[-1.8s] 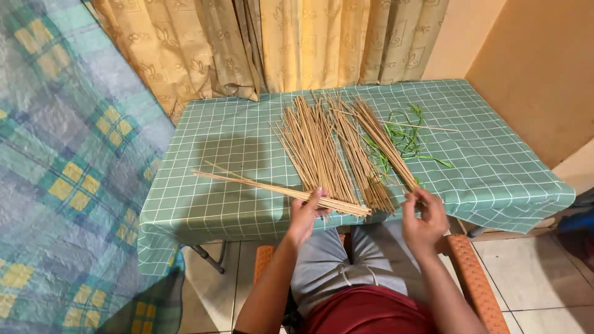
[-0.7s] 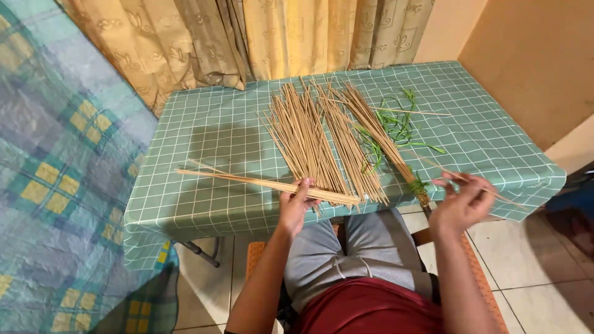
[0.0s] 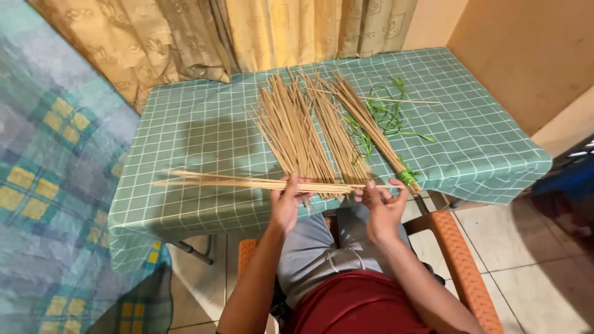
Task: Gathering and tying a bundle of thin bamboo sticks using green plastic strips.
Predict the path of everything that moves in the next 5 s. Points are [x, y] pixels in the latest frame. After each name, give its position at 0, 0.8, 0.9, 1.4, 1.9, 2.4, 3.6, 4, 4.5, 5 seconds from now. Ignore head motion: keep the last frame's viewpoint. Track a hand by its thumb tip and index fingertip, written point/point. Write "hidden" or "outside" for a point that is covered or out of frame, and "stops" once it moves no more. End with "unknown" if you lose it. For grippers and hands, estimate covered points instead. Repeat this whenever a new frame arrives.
pair of thin bamboo sticks: hidden hidden hidden hidden hidden [354, 140] [273, 173] [280, 177] [281, 181] hidden
left hand: [293, 175]/[299, 177] [294, 176]/[297, 180] [295, 175]/[299, 180] [293, 173]/[304, 176] [284, 172]/[294, 175] [287, 173]/[298, 178] [300, 177]/[301, 169] [315, 187]/[312, 171] [319, 188]/[319, 177] [298, 176]/[300, 179]
right hand: [371, 183]/[390, 179] [347, 198]/[344, 190] [347, 200]/[343, 191] [351, 200]/[352, 195] [354, 206]/[355, 194] [390, 179]/[387, 180] [362, 189]/[361, 190] [367, 188]/[366, 186] [366, 189]/[365, 187] [343, 205]/[343, 183]

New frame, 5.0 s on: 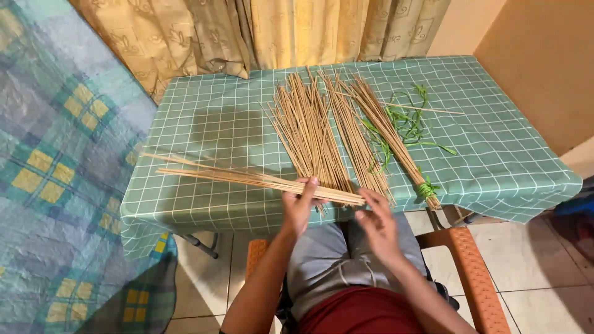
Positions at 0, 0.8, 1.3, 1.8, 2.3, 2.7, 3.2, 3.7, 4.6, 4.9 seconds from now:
gathered bunch of thin bamboo sticks: [263, 182] [298, 148] [286, 139] [285, 133] [294, 139] [296, 140] [302, 144] [301, 144] [306, 144] [306, 145]
thin bamboo stick: hidden hidden hidden [349, 140] [394, 162] [382, 152] [361, 166] [352, 176] [346, 202] [345, 186]
left hand: [313, 180]/[315, 182] [322, 185]/[340, 182] [289, 173]/[309, 178] [295, 177]/[316, 181] [301, 177]/[321, 180] [303, 176]/[323, 180] [307, 178]/[323, 182] [309, 177]/[321, 183] [323, 185]/[331, 188] [322, 184]/[320, 185]
right hand: [359, 213]/[361, 191] [360, 215]/[355, 217] [346, 198]/[352, 195] [370, 184]/[372, 187] [424, 183]/[420, 188] [428, 178]/[418, 179] [384, 202]/[378, 180] [373, 217]/[361, 196] [351, 256]/[349, 254] [349, 235]/[340, 223]

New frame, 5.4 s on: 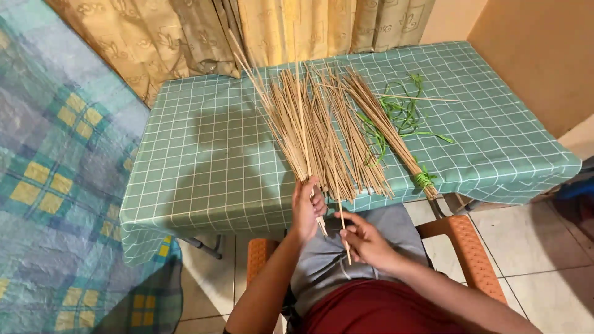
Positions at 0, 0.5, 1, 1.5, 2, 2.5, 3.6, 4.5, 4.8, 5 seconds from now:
gathered bunch of thin bamboo sticks: [295, 139] [322, 144] [332, 145] [318, 147] [318, 147] [308, 148] [309, 147] [311, 139] [306, 147] [294, 143]
few thin bamboo sticks: hidden hidden hidden hidden hidden [353, 134] [334, 136] [330, 139] [310, 154] [300, 158]
left hand: [314, 178]/[315, 180] [342, 188]/[347, 189] [334, 191]/[342, 189] [323, 186]/[333, 191] [319, 184]/[330, 189] [310, 180]/[322, 185] [313, 184]/[323, 186] [331, 169]/[330, 170] [327, 173]/[327, 179] [320, 174]/[320, 173]
right hand: [345, 232]/[336, 213] [346, 215]/[343, 190] [335, 221]/[337, 197] [361, 202]/[367, 203] [365, 190]/[368, 193] [371, 189]/[376, 187] [363, 192]/[363, 190] [352, 206]/[354, 207] [341, 221]/[343, 222] [340, 224]/[340, 224]

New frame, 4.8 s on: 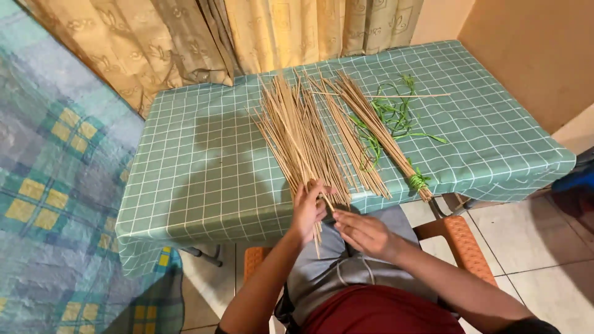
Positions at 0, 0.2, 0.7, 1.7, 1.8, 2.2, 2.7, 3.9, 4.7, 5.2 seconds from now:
gathered bunch of thin bamboo sticks: [299, 153] [288, 149] [284, 140] [303, 141] [305, 141] [290, 135] [295, 133] [311, 140] [305, 132] [303, 126]
left hand: [321, 178]/[321, 184] [315, 179]/[315, 178] [295, 176]/[311, 187] [313, 186]/[331, 197] [314, 184]/[331, 195] [288, 176]/[315, 186] [295, 177]/[317, 187] [323, 184]/[332, 195] [307, 183]/[326, 196] [308, 182]/[323, 195]
right hand: [336, 227]/[338, 228] [335, 230]/[335, 230] [326, 254]/[324, 235] [333, 254]/[343, 225] [335, 261]/[337, 225] [352, 204]/[355, 194] [357, 206]/[359, 194] [326, 247]/[333, 236] [340, 221]/[346, 220] [344, 199]/[355, 201]

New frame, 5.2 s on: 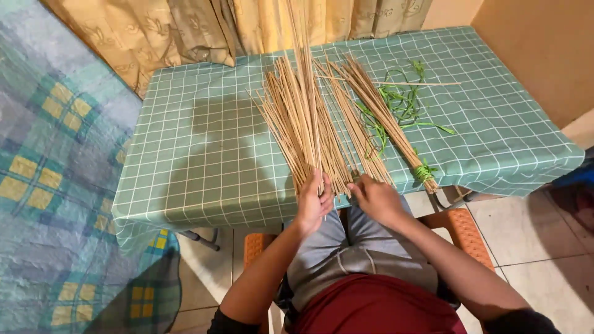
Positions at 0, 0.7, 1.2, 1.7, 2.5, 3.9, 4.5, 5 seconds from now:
gathered bunch of thin bamboo sticks: [309, 111] [304, 112] [289, 72] [320, 102] [333, 118] [307, 96] [317, 98] [309, 105]
few thin bamboo sticks: hidden [336, 137] [341, 126] [360, 129] hidden hidden hidden hidden
few thin bamboo sticks: hidden hidden hidden hidden hidden [337, 138] [303, 142] [290, 143]
left hand: [313, 170]/[327, 183] [312, 169]/[326, 179] [312, 135]/[332, 142] [325, 162]/[337, 174] [349, 174]/[356, 187] [311, 150]/[323, 168] [331, 152]/[338, 163] [319, 156]/[326, 173]
right hand: [348, 188]/[359, 191] [357, 182]/[361, 194] [360, 179]/[362, 192] [384, 185]/[381, 196] [353, 205]/[356, 219] [369, 181]/[362, 170] [337, 188]/[336, 181] [330, 209]/[336, 193]

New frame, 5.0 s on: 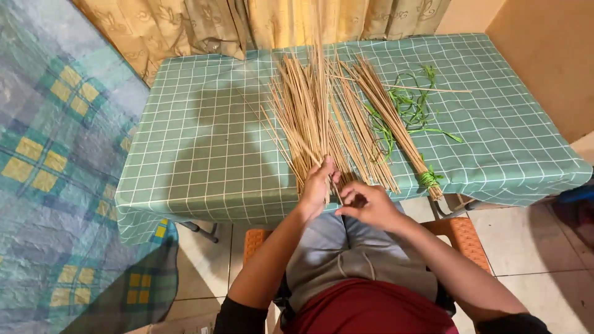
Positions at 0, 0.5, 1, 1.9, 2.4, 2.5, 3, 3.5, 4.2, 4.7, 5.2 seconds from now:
gathered bunch of thin bamboo sticks: [320, 104] [315, 109] [308, 104] [306, 103] [325, 111] [331, 109] [332, 106] [306, 104] [326, 102] [308, 100] [308, 99]
few thin bamboo sticks: hidden hidden hidden [368, 125] [347, 128] [343, 130] hidden hidden hidden hidden hidden
green plastic strip: [384, 132] [384, 132] [384, 132] [384, 132] [384, 132] [384, 132] [384, 132] [384, 132] [384, 132] [384, 143] [405, 132]
left hand: [327, 156]/[333, 173] [309, 153]/[337, 167] [311, 155]/[329, 169] [307, 154]/[328, 169] [343, 169]/[341, 175] [353, 167]/[347, 175] [341, 161]/[344, 172] [329, 157]/[337, 166] [325, 161]/[341, 172] [317, 155]/[328, 170] [316, 156]/[328, 169]
right hand: [334, 210]/[341, 194] [330, 217]/[342, 210] [373, 175]/[379, 161] [378, 171]/[377, 166] [353, 185]/[356, 175] [349, 190]/[352, 179] [363, 170]/[358, 177] [352, 185]/[355, 188] [337, 219]/[351, 206] [372, 188]/[372, 169] [436, 138]/[431, 126]

